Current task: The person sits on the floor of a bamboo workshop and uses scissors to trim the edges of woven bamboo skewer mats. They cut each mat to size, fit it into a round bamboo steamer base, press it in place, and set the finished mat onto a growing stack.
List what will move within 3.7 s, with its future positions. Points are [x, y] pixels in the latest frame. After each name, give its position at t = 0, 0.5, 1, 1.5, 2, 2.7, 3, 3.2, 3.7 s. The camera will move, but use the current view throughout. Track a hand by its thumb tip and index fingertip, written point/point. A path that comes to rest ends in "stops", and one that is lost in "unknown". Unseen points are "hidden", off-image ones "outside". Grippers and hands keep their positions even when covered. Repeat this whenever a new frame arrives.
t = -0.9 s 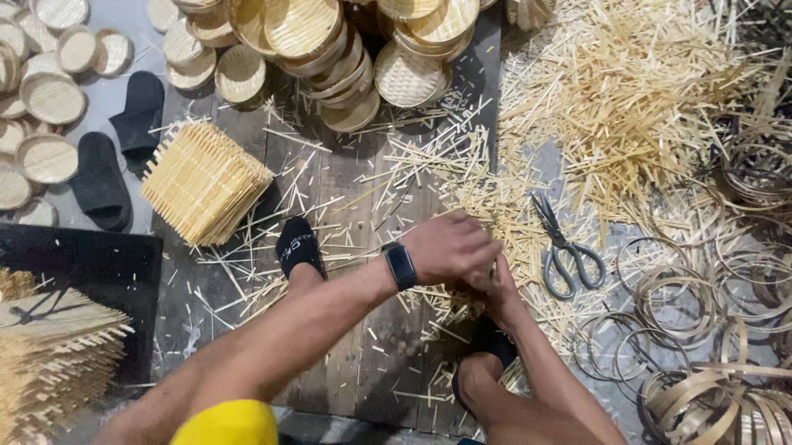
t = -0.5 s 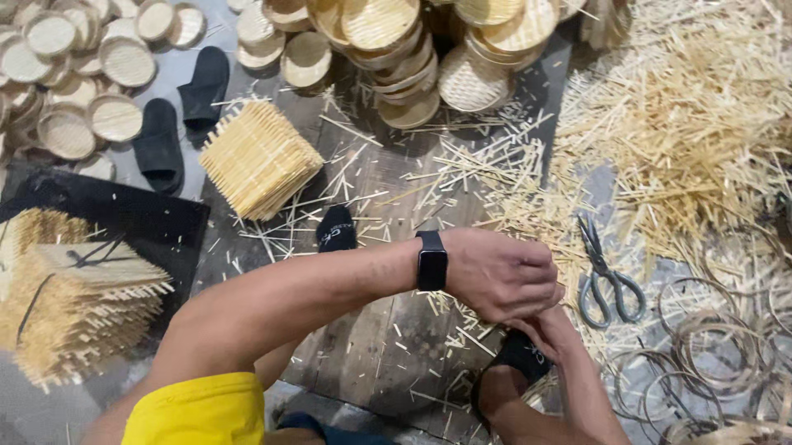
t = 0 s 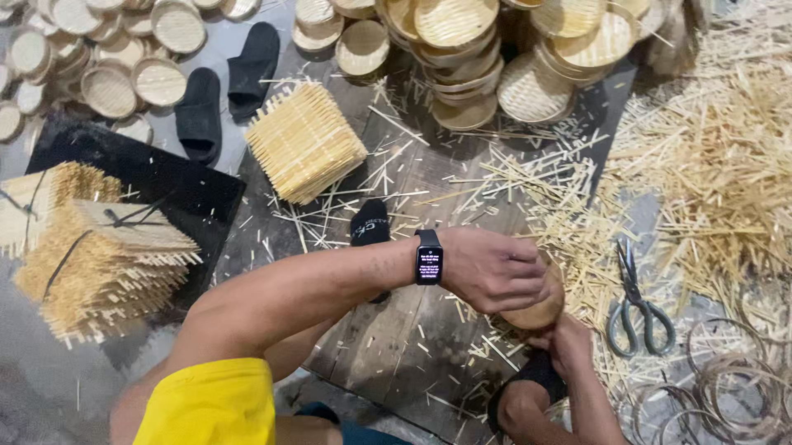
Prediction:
square woven bamboo mat: [304, 136] [304, 136] [300, 132] [317, 146] [322, 161] [487, 305] [478, 305] [478, 302] [490, 318]
square woven bamboo mat: hidden hidden hidden hidden [299, 140] [323, 178] stops
left hand: [519, 295]/[548, 282] [459, 258]/[482, 246] [317, 169]/[310, 147] [330, 188]/[328, 184] [298, 185]/[291, 185] [469, 269]/[464, 240] [519, 299]/[516, 290] [517, 289]/[510, 274] [486, 283]/[496, 261]
right hand: [556, 304]/[538, 308] [534, 301]/[520, 311] [532, 320]/[525, 323] [527, 319]/[521, 321] [525, 320]/[519, 321] [570, 307]/[568, 299] [489, 339]/[526, 309] [480, 335]/[505, 319] [535, 322]/[554, 306]

